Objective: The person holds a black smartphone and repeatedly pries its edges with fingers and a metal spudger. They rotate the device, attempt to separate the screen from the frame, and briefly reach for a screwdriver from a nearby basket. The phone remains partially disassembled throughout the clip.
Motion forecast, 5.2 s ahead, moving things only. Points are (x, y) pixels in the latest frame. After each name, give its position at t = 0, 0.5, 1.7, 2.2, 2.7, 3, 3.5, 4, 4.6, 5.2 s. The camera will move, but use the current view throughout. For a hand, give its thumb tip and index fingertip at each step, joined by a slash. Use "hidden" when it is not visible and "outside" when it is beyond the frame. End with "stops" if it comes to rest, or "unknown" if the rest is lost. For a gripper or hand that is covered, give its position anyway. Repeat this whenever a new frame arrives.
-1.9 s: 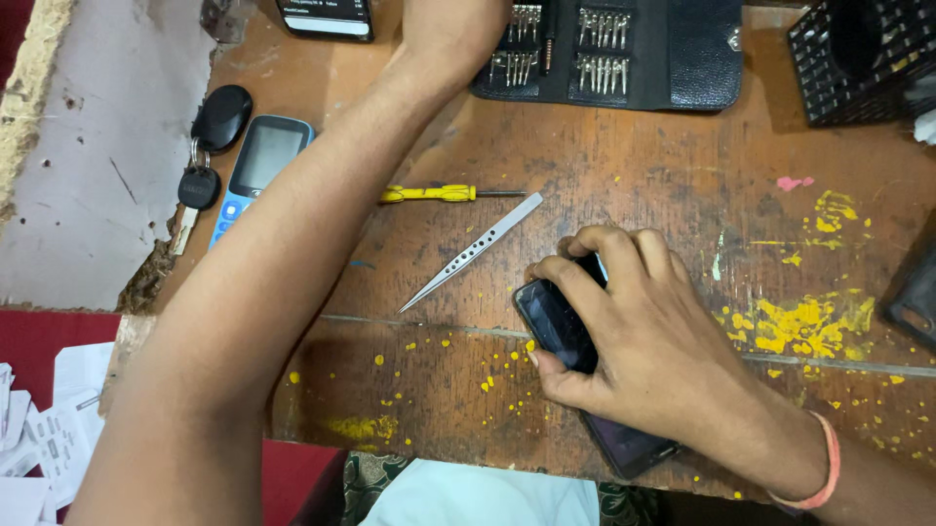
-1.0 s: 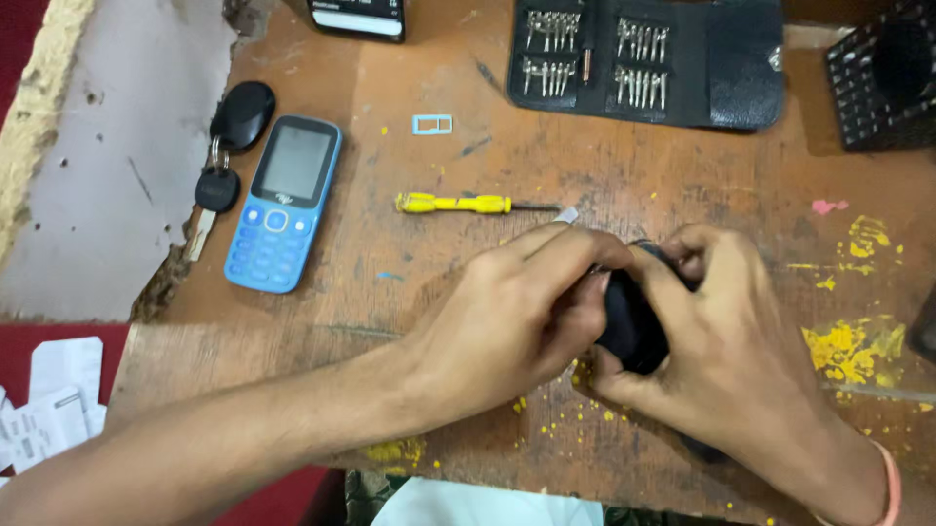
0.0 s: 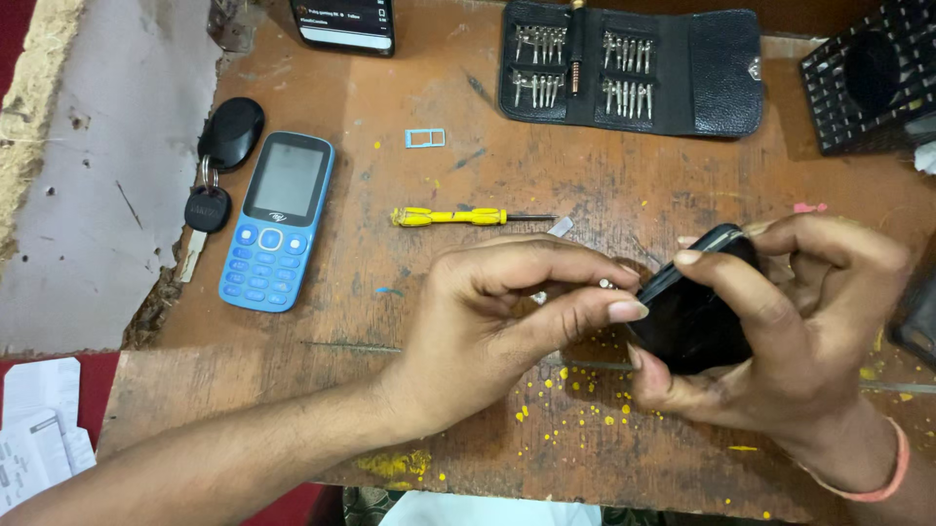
black smartphone: (693, 310) (691, 312) (683, 333) (679, 333) (688, 350) (682, 339) (669, 327) (718, 318) (735, 312) (743, 312)
small metal screwdriver bit: (605, 283) (603, 282) (600, 294) (607, 316) (621, 333) (616, 327) (605, 303) (628, 309) (641, 323) (617, 341)
left hand: (607, 312)/(625, 289) (613, 310)/(627, 289) (622, 323)/(614, 308) (617, 335)/(606, 332) (626, 358)/(604, 344) (619, 338)/(588, 332) (620, 321)/(587, 315) (623, 343)/(647, 316) (636, 348)/(653, 332) (627, 358)/(623, 329)
right hand: (629, 334)/(699, 247) (624, 339)/(697, 252) (625, 374)/(724, 258) (619, 383)/(720, 286) (619, 391)/(724, 311) (615, 374)/(697, 284) (591, 372)/(689, 280) (636, 347)/(773, 266) (661, 364)/(787, 266) (658, 353)/(813, 282)

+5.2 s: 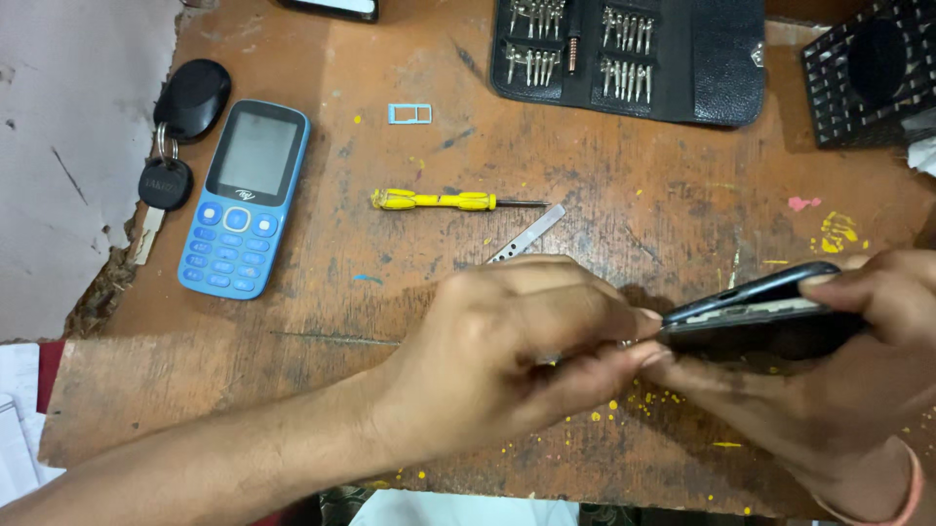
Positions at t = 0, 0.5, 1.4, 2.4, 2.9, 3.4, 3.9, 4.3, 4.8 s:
black smartphone: (758, 316) (750, 321) (665, 298) (672, 315) (692, 366) (689, 369) (702, 356) (740, 359) (731, 369)
small metal screwdriver bit: (629, 343) (643, 320) (620, 296) hidden hidden hidden (669, 308) hidden hidden
left hand: (639, 362)/(636, 330) (599, 344)/(611, 293) (586, 338)/(575, 331) (588, 342)/(578, 323) (403, 61)/(401, 28) unknown
right hand: (655, 350)/(828, 286) (665, 342)/(803, 318) (634, 317)/(730, 274) (634, 367)/(717, 251) (623, 336)/(670, 252) (607, 349)/(667, 263) (652, 391)/(672, 272) (716, 449)/(682, 303) (713, 458)/(654, 312)

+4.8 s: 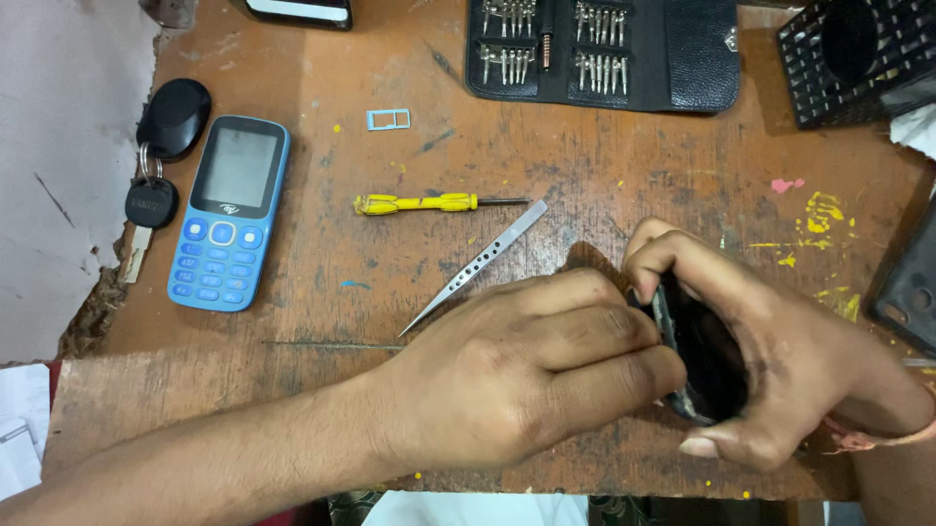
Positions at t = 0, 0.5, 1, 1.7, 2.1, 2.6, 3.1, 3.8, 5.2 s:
black smartphone: (702, 357) (676, 358) (686, 316) (655, 317) (658, 315) (672, 291) (675, 231) (660, 189) (646, 281)
left hand: (645, 412)/(674, 370) (593, 356)/(647, 350) (632, 298)/(646, 267) (626, 314)/(634, 276) (610, 313)/(625, 277) (587, 293)/(593, 277) (623, 307)/(635, 266) (554, 242)/(583, 204) (599, 299)/(614, 157)
right hand: (693, 447)/(630, 305) (660, 435)/(598, 307) (690, 238)/(686, 202) (668, 307)/(694, 178) (606, 357)/(677, 188) (682, 244)/(712, 184) (759, 164)/(746, 124) (700, 259)/(684, 162) (627, 379)/(654, 181)

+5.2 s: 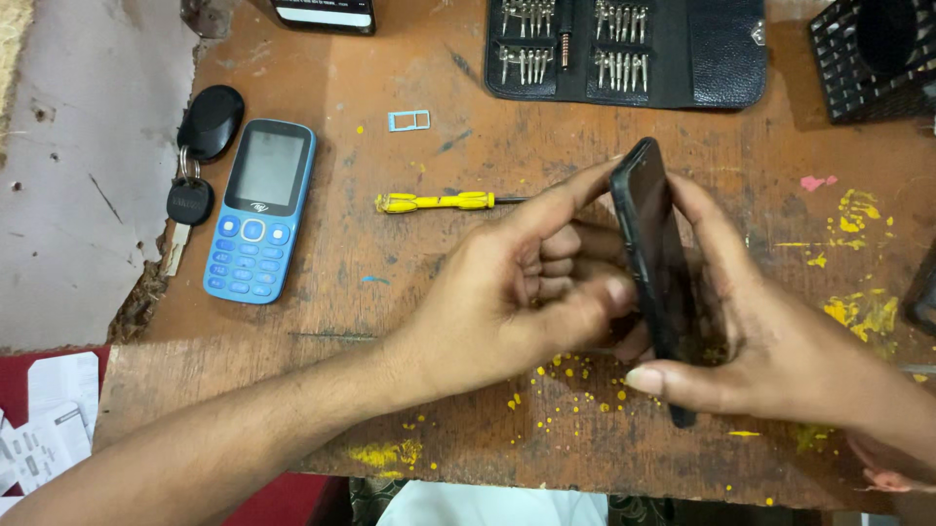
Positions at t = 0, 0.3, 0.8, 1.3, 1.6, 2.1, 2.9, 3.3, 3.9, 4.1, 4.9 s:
black smartphone: (658, 278) (660, 301) (674, 332) (669, 334) (664, 335) (673, 343) (678, 334) (667, 311) (694, 293) (707, 285) (693, 307)
left hand: (607, 294)/(623, 152) (620, 323)/(631, 165) (622, 348)/(633, 240) (615, 332)/(624, 231) (619, 328)/(616, 238) (617, 315)/(605, 250) (613, 313)/(607, 259) (607, 301)/(602, 251) (624, 325)/(634, 284) (621, 297)/(649, 255) (543, 275)/(542, 259)
right hand: (640, 377)/(670, 176) (642, 389)/(657, 217) (625, 389)/(678, 200) (624, 371)/(643, 209) (623, 371)/(646, 211) (633, 369)/(632, 217) (653, 372)/(629, 220) (649, 367)/(641, 216) (665, 358)/(664, 223) (666, 343)/(677, 209) (644, 323)/(644, 213)

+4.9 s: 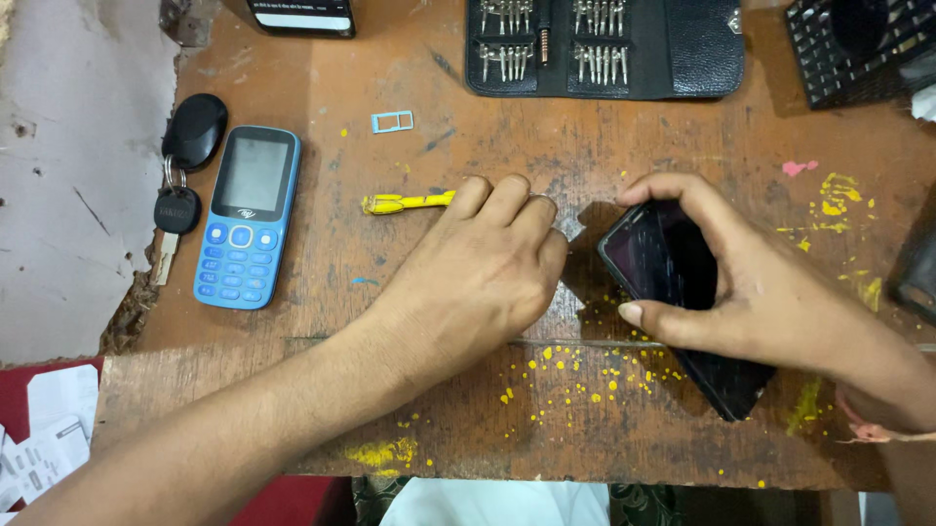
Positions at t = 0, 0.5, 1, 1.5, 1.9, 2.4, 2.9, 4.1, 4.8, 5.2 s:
black smartphone: (684, 300) (687, 302) (682, 297) (678, 296) (678, 300) (669, 301) (658, 312) (664, 331) stops
small metal screwdriver bit: hidden hidden (586, 260) (598, 255) (570, 261) (560, 262) hidden (608, 257) (606, 252) hidden
left hand: (530, 273)/(529, 256) (518, 276)/(526, 255) (552, 289)/(551, 262) (591, 292)/(593, 264) (578, 278)/(574, 259) (576, 277)/(575, 254) (574, 268)/(581, 238) (614, 309)/(591, 293) (617, 308)/(593, 291) (593, 279)/(591, 278)
right hand: (635, 318)/(632, 205) (626, 319)/(633, 205) (625, 320)/(640, 203) (630, 319)/(666, 194) (627, 314)/(664, 195) (620, 316)/(654, 199) (610, 303)/(664, 201) (609, 326)/(663, 225) (608, 327)/(662, 223) (603, 320)/(656, 230)

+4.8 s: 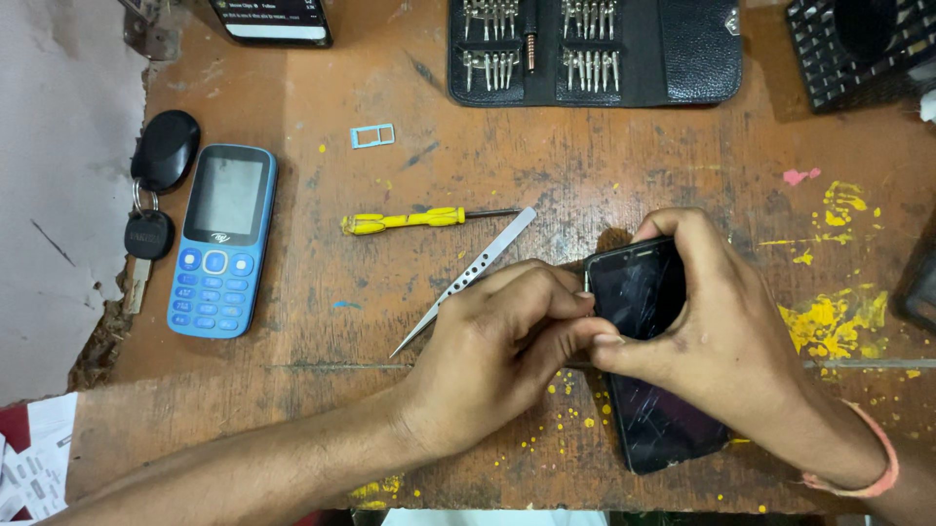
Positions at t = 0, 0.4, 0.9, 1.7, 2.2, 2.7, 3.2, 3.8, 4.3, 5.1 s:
black smartphone: (652, 351) (653, 351) (669, 357) (664, 359) (659, 360) (673, 368) (715, 366) (658, 361) (649, 367) (681, 335)
small metal screwdriver bit: (586, 282) hidden hidden hidden hidden hidden (463, 135) stops
left hand: (601, 337)/(577, 319) (576, 307)/(574, 305) (570, 293)/(570, 287) (584, 302)/(564, 297) (586, 304)/(557, 300) (457, 175)/(469, 153) (632, 382)/(643, 271) (609, 326)/(632, 261) (587, 325)/(604, 259) (600, 347)/(632, 295)
right hand: (597, 349)/(650, 241) (592, 342)/(644, 248) (602, 338)/(639, 256) (600, 343)/(639, 253) (605, 346)/(640, 257) (623, 330)/(650, 248) (707, 346)/(746, 245) (628, 364)/(692, 242) (601, 349)/(637, 247) (634, 372)/(664, 253)

